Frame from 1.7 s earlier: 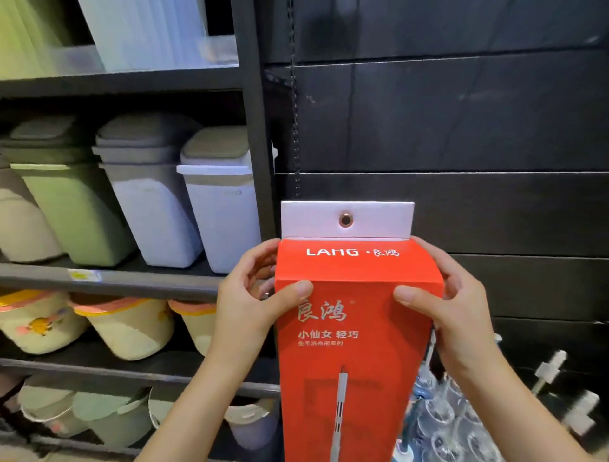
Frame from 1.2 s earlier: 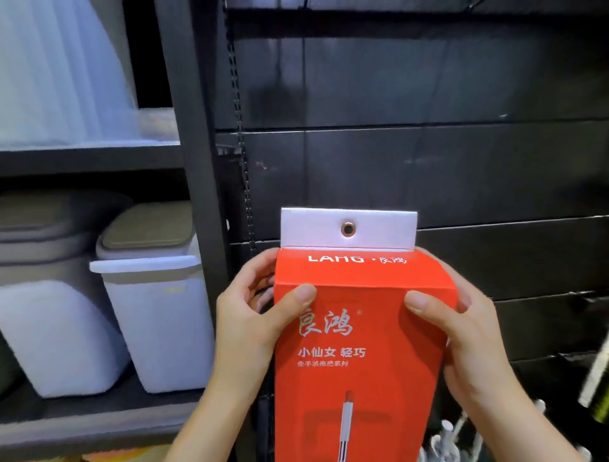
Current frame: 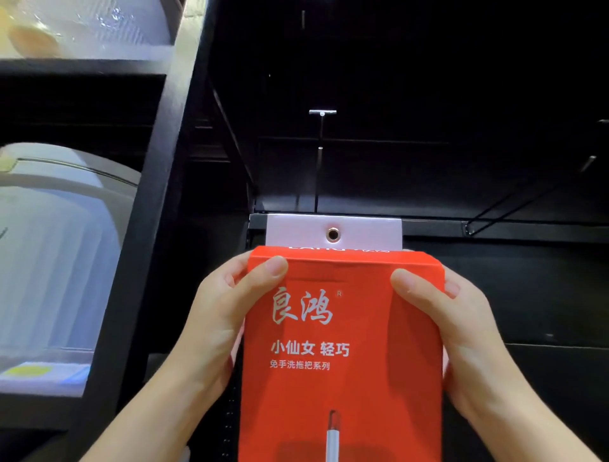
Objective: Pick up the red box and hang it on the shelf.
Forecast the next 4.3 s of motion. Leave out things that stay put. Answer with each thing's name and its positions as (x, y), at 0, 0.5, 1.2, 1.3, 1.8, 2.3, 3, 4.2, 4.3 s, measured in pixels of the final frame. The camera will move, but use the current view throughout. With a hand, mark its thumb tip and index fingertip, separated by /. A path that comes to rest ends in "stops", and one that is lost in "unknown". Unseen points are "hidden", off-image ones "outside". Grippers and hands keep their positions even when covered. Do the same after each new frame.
tall red mop box: (341, 386) (327, 305) (324, 258) (323, 258) (320, 253) (320, 268) (318, 283) stops
left hand: (298, 278)/(302, 266) (285, 186)/(293, 194) (290, 158)/(298, 163) (288, 156)/(297, 162) (288, 152)/(294, 167) (293, 165)/(299, 181) (289, 187)/(291, 201) (299, 228)/(300, 231) (299, 229)/(299, 232)
right hand: (398, 290)/(377, 264) (378, 196)/(366, 191) (364, 164)/(357, 164) (362, 160)/(356, 162) (354, 155)/(347, 168) (351, 171)/(348, 190) (346, 196)/(335, 208) (333, 229)/(331, 236) (333, 231)/(331, 237)

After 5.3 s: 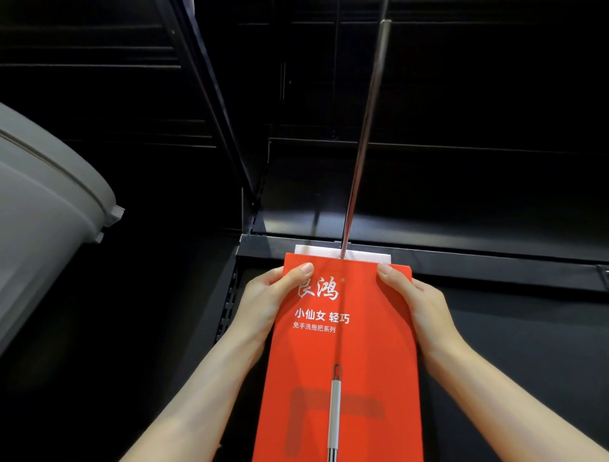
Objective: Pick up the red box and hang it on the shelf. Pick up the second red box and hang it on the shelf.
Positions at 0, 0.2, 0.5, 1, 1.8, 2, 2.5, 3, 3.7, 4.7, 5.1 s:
tall red mop box: (341, 376) (341, 381) (341, 399) (329, 439) hidden hidden hidden hidden hidden hidden hidden
left hand: (314, 267)/(317, 277) (315, 272)/(316, 280) (316, 359)/(291, 318) (311, 394)/(273, 344) unknown
right hand: (377, 272)/(366, 287) (378, 272)/(367, 285) (372, 391)/(397, 330) (376, 425)/(392, 374) unknown

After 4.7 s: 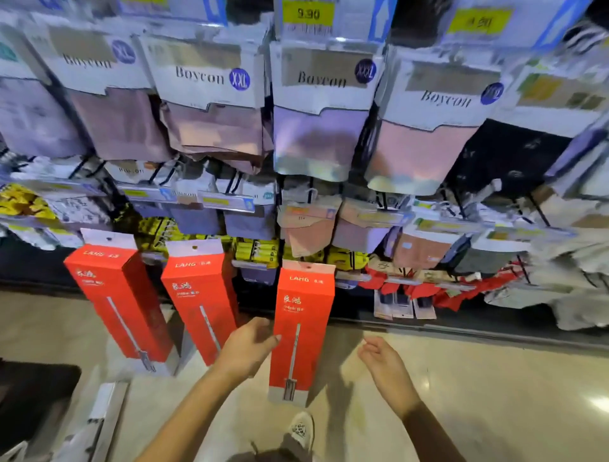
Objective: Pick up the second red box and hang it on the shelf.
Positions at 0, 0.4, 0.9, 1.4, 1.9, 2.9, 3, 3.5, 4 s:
tall red mop box: (300, 333) (301, 327) (302, 324) (295, 335) (311, 347) outside outside hidden hidden
left hand: (279, 335)/(275, 323) (289, 299)/(282, 284) (293, 302)/(289, 276) (278, 313)/(276, 278) (293, 328)/(296, 291) unknown
right hand: (358, 353)/(359, 343) (324, 296)/(338, 285) (307, 308)/(326, 278) (304, 321)/(318, 291) (322, 339)/(341, 310) unknown

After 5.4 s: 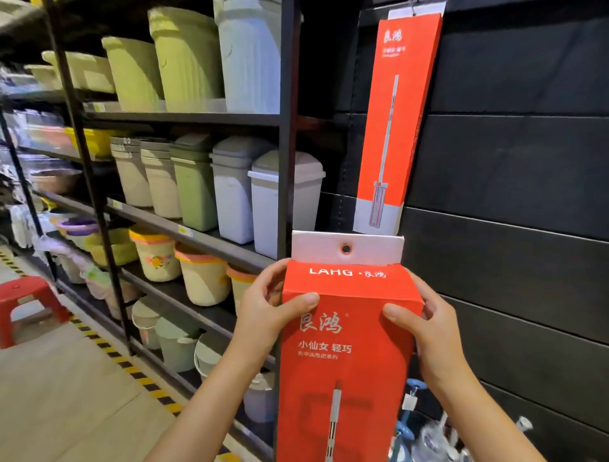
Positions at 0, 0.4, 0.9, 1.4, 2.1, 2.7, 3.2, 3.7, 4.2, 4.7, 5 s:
tall red mop box: (344, 371) (294, 262) (305, 195) (328, 143) (352, 82) (362, 61) (370, 51) (370, 46) (371, 43) (374, 51) (377, 53)
left hand: (318, 303)/(300, 260) (284, 215)/(289, 199) (300, 150)/(309, 140) (316, 91)/(326, 81) outside outside outside outside outside outside outside
right hand: (386, 312)/(388, 266) (324, 225)/(347, 211) (343, 157)/(351, 146) (364, 93)/(370, 82) outside outside outside outside outside outside outside

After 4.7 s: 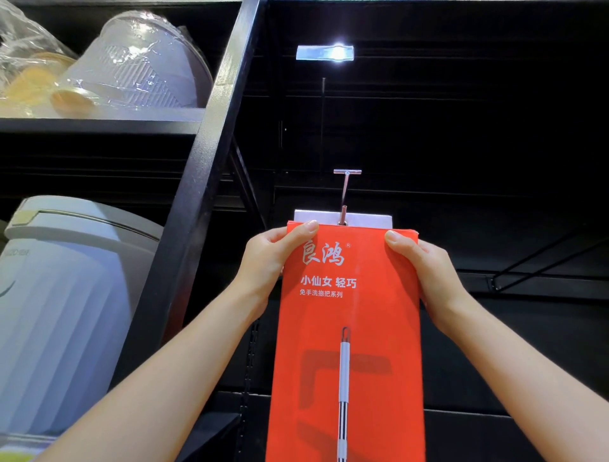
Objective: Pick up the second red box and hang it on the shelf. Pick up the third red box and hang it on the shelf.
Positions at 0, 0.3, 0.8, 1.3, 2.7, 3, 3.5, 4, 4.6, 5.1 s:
tall red mop box: (348, 354) (345, 352) (343, 360) (338, 365) (327, 379) (328, 391) (328, 424) (326, 461) (326, 461) hidden
left hand: (321, 226)/(322, 240) (321, 226)/(320, 241) (318, 243)/(319, 257) (317, 259)/(317, 268) (312, 276)/(311, 285) (311, 366)/(301, 349) (315, 417)/(304, 393) outside unknown
right hand: (380, 234)/(375, 251) (381, 235)/(371, 254) (372, 252)/(365, 264) (364, 265)/(360, 273) (361, 279)/(350, 288) (363, 383)/(368, 355) outside/(354, 423) outside unknown

